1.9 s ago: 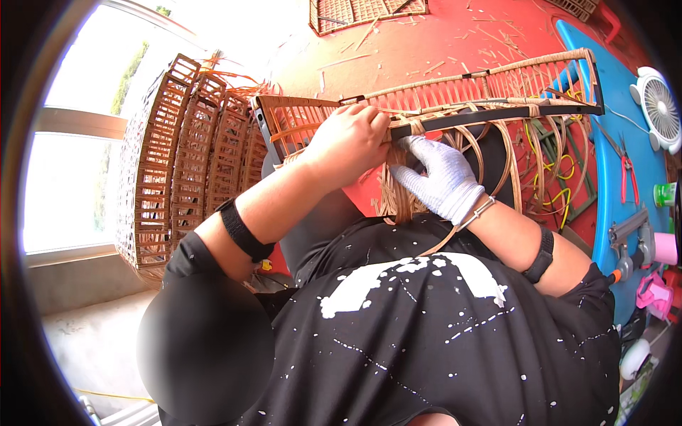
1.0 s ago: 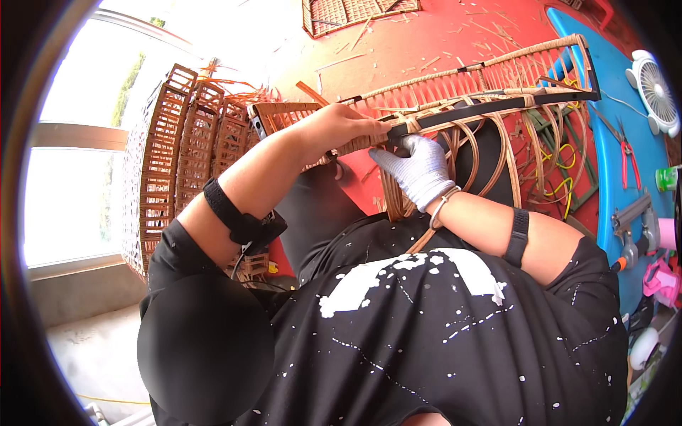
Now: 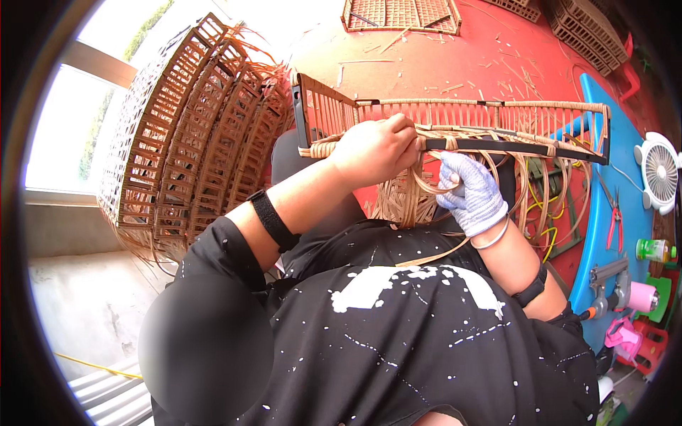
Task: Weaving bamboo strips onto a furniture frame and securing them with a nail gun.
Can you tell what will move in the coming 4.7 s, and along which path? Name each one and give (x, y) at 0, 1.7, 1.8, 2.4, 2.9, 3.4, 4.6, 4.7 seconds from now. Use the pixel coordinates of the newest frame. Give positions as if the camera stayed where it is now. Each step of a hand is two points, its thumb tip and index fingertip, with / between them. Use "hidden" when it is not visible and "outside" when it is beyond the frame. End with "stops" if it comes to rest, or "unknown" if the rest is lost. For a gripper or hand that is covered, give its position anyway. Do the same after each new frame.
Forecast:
woven wicker furniture frame with black metal rim: (453, 128) (434, 105) (435, 104) (432, 108) (439, 110) (428, 109) (413, 109) (412, 109)
tan bamboo strip: (428, 185) (467, 119) (467, 114) (464, 106) (442, 55) (449, 54) (416, 57) (424, 56)
left hand: (412, 149)/(408, 140) (431, 91)/(411, 81) (433, 84)/(410, 79) (433, 80)/(405, 88) (427, 80)/(407, 89) (421, 82)/(406, 87) (404, 97)/(400, 90) (405, 94)/(402, 88)
right hand: (446, 156)/(453, 176) (462, 51)/(473, 78) (461, 50)/(470, 76) (463, 69)/(461, 91) (450, 80)/(465, 54) (425, 103)/(426, 81) (416, 103)/(421, 91) (416, 104)/(421, 91)

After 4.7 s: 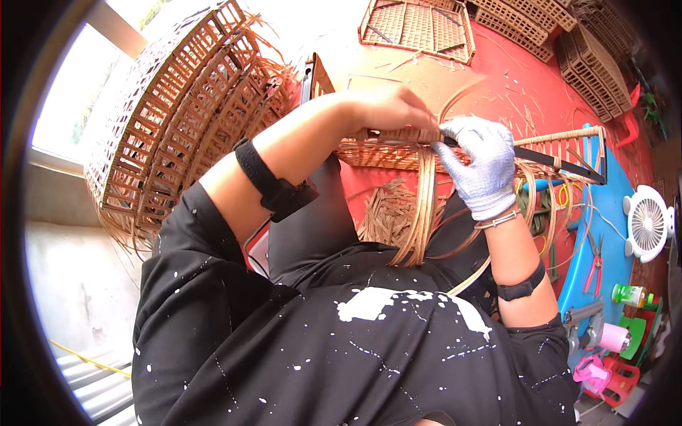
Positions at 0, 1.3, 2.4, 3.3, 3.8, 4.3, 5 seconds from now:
woven wicker furniture frame with black metal rim: (432, 149) (458, 153) (430, 178) (459, 142) (471, 143) (483, 141) (461, 137)
tan bamboo strip: (453, 98) (513, 111) (491, 245) (517, 169) (520, 138) (493, 161) (519, 142)
left hand: (428, 132)/(423, 124) (493, 117)/(492, 110) (426, 224)/(431, 197) (444, 143)/(437, 124) (450, 122)/(440, 105) (441, 106)/(435, 87) (450, 116)/(440, 108)
right hand: (438, 146)/(447, 135) (463, 120)/(469, 114) (453, 226)/(456, 218) (474, 140)/(480, 132) (532, 153)/(547, 142) (592, 345)/(578, 354) (598, 322)/(594, 317)

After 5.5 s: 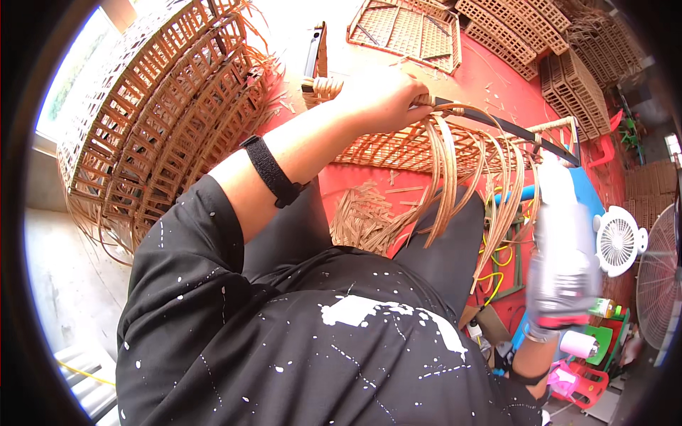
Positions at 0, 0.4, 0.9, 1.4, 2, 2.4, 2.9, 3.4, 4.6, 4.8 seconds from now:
woven wicker furniture frame with black metal rim: (432, 136) (424, 140) (420, 141) (423, 138) (420, 136) (419, 134) (420, 133) (420, 133) (446, 144) (462, 153)
gray pneumatic nail gun: (562, 250) (466, 182) (457, 182) (456, 169) (448, 171) (447, 173) (447, 172) (446, 174) (561, 317) (545, 337)
left hand: (426, 110)/(413, 102) (426, 115)/(415, 102) (429, 114)/(415, 104) (431, 112)/(417, 102) (426, 109)/(415, 100) (428, 110)/(413, 102) (427, 109)/(413, 101) (425, 109)/(411, 102) (427, 120)/(449, 110) (423, 129)/(442, 121)
right hand: (562, 254)/(572, 238) (470, 215)/(483, 181) (469, 214)/(482, 178) (471, 204)/(485, 168) (465, 195)/(473, 161) (460, 194)/(473, 161) (460, 194)/(471, 161) (463, 195)/(470, 161) (566, 324)/(563, 314) (555, 343)/(548, 336)

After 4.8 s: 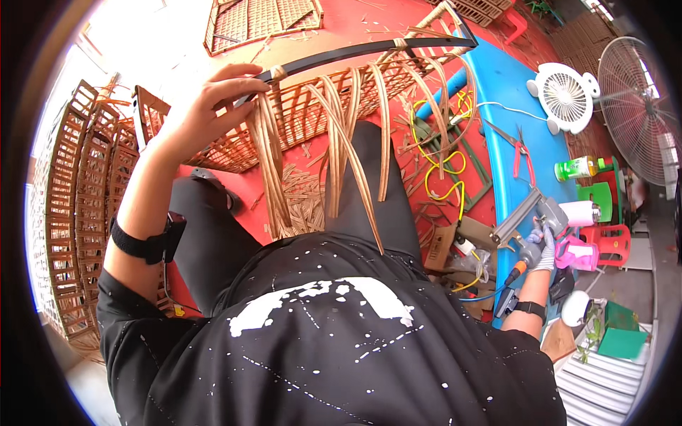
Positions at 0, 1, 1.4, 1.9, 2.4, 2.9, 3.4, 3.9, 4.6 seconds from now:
woven wicker furniture frame with black metal rim: (304, 101) (267, 118) (267, 116) (268, 116) (260, 114) (262, 114) (259, 121) (263, 120) (262, 115)
red-handled snips: (520, 150) (517, 148) (548, 134) (314, 87) (307, 84) (312, 86) (310, 90) (313, 89) (311, 83)
tan bamboo strip: hidden hidden hidden (336, 112) (325, 117) (321, 119) (341, 108) (334, 115) (325, 125)
left hand: (250, 107)/(265, 86) (250, 92)/(260, 76) (253, 78)/(258, 74) (255, 61)/(254, 74) (246, 59)/(242, 72) (249, 58)/(244, 72) (244, 61)/(241, 77) (247, 61)/(247, 73) (246, 57)/(245, 71)
right hand: (548, 224)/(537, 220) (516, 157)/(533, 160) (545, 134)/(554, 136) (357, 82)/(363, 57) (341, 81)/(352, 56) (346, 79)/(348, 58) (352, 79)/(353, 64) (358, 81)/(358, 61) (345, 76)/(348, 62)

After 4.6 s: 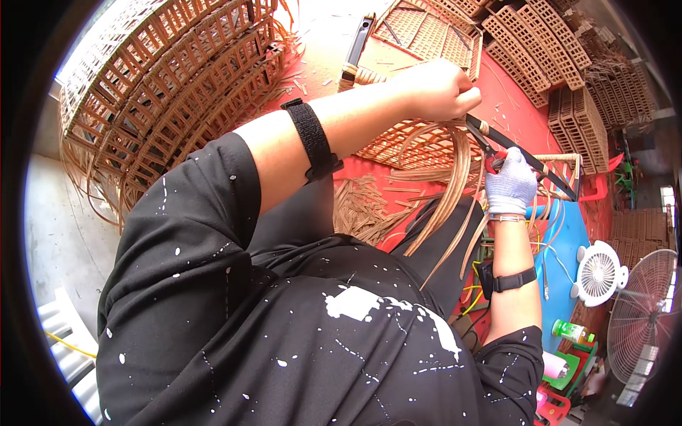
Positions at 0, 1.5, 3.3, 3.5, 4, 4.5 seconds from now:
woven wicker furniture frame with black metal rim: (445, 144) (471, 171) (422, 168) (424, 173) (421, 167) (427, 169)
red-handled snips: (491, 155) hidden (544, 291) stops
tan bamboo strip: (480, 192) (366, 226) hidden hidden hidden hidden
tan bamboo strip: hidden hidden (423, 237) (461, 234) (441, 252) (441, 271)
left hand: (475, 98)/(455, 100) (416, 181)/(395, 174) (373, 179)/(371, 164) (376, 187)/(376, 170) (378, 183)/(381, 166) (382, 182)/(382, 168)
right hand: (495, 161)/(506, 155) (547, 196)/(562, 182) (431, 227)/(423, 209) (438, 216)/(436, 208) (497, 252)/(467, 285) (427, 217)/(420, 195)

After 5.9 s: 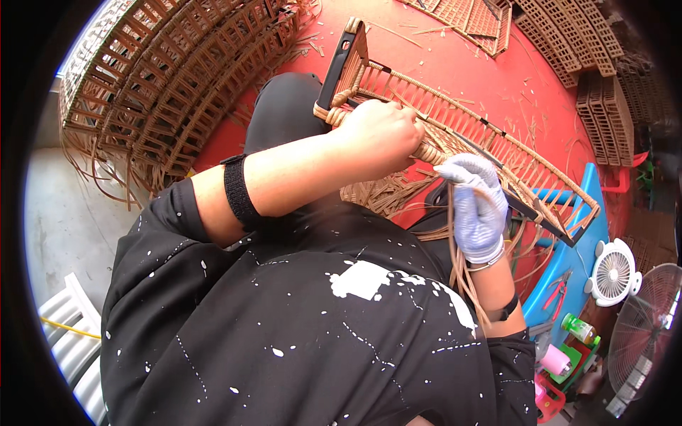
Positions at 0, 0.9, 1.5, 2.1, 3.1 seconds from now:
woven wicker furniture frame with black metal rim: (453, 138) (453, 137) (448, 137) (462, 145) (483, 162)
tan bamboo strip: (469, 272) (500, 143) (509, 93) (446, 153) (463, 144)
left hand: (406, 160)/(405, 135) (416, 142)/(413, 134) (419, 152)/(415, 142) (422, 179)/(429, 153) (448, 184)/(449, 163)
right hand: (462, 182)/(443, 171) (522, 176)/(523, 232) (530, 107)/(540, 156) (446, 97)/(454, 107) (422, 232)/(425, 213)

